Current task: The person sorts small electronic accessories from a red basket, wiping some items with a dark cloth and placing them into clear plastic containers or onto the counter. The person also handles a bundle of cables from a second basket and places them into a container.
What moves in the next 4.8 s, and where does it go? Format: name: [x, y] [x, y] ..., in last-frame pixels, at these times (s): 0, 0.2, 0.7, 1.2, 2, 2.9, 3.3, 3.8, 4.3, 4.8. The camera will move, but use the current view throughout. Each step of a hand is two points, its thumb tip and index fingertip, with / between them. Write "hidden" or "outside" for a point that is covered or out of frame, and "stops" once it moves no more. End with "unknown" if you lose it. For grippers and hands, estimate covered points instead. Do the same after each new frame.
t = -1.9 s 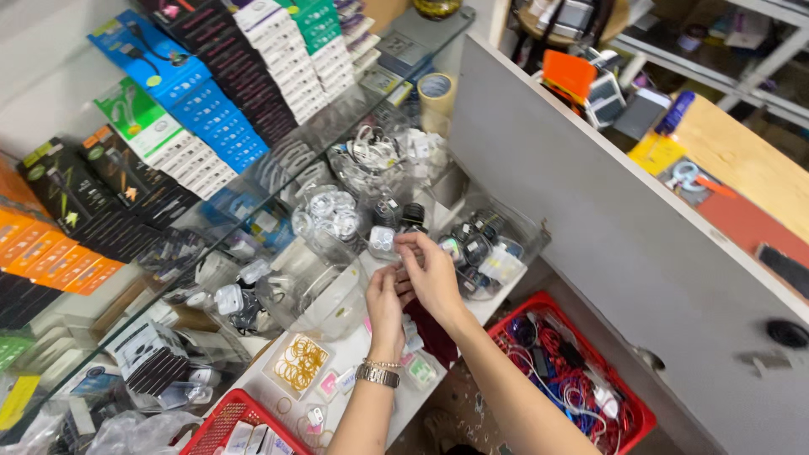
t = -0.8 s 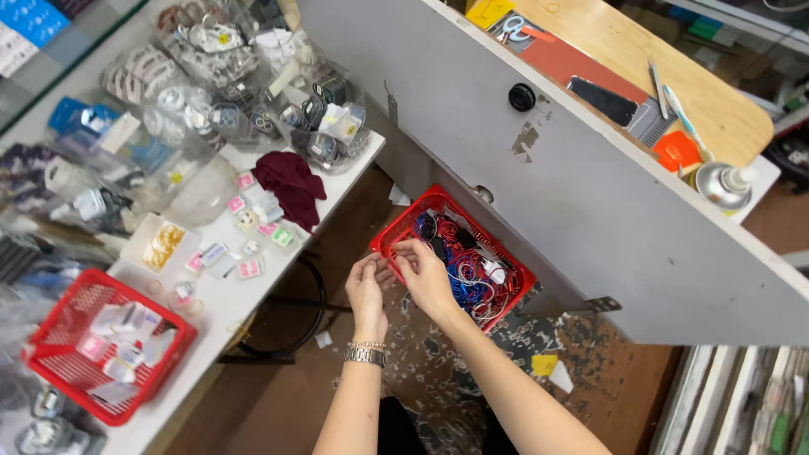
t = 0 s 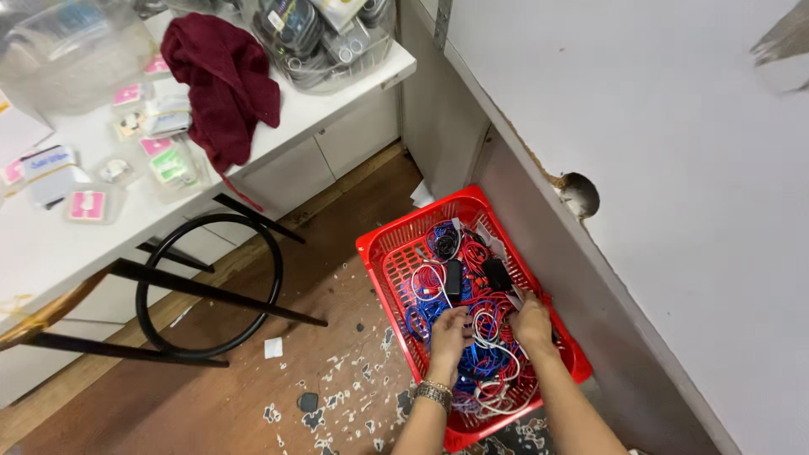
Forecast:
stack of small white packets: hidden hidden [448, 294] [441, 293] [427, 288] [432, 299] [436, 301] [437, 312] [423, 317] [385, 340]
left hand: [460, 315]/[467, 310] [463, 299]/[470, 294] [444, 282]/[446, 273] [442, 283]/[441, 265] [426, 280]/[425, 271] [430, 289]/[431, 280] [434, 291]/[434, 283] [434, 301]/[436, 294] [420, 307]/[423, 299] [380, 322]/[386, 306]
right hand: [512, 313]/[524, 291] [516, 301]/[513, 279] [482, 258]/[479, 247] [477, 236]/[476, 229] [490, 248]/[486, 236] [467, 278]/[475, 264] [466, 316]/[471, 288] [504, 275]/[502, 263] [499, 272]/[490, 259] [406, 334]/[402, 316]

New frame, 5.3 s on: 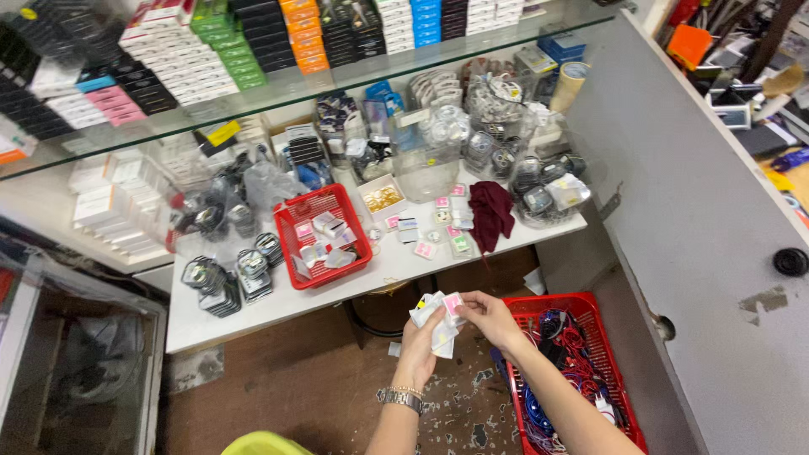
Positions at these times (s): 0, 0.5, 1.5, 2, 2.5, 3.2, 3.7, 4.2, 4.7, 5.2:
stack of small white packets: [436, 322] [364, 279] [330, 222] [325, 221] [333, 214] [353, 207] [324, 200] [329, 208] [304, 221] [337, 209]
small clear case with pink label: [454, 303] [427, 244] [399, 237] [383, 233] [383, 233] [383, 233] [383, 233] [383, 233] [383, 233] hidden
thin rubber band: hidden hidden hidden hidden hidden hidden hidden hidden [374, 271] [358, 201]
left hand: [441, 310]/[442, 303] [358, 272]/[362, 263] [330, 219]/[332, 211] [320, 212]/[328, 210] [321, 210]/[331, 209] [328, 218]/[333, 198] [323, 200]/[325, 186] [340, 206]/[349, 206] [312, 209]/[320, 211] [354, 207]/[357, 206]
right hand: [458, 310]/[456, 302] [435, 255]/[438, 241] [367, 196]/[369, 202] [371, 184]/[366, 182] [345, 204]/[347, 200] [371, 196]/[380, 187] [335, 229]/[334, 177] [313, 226]/[314, 183] [373, 274]/[381, 268] [363, 206]/[367, 204]

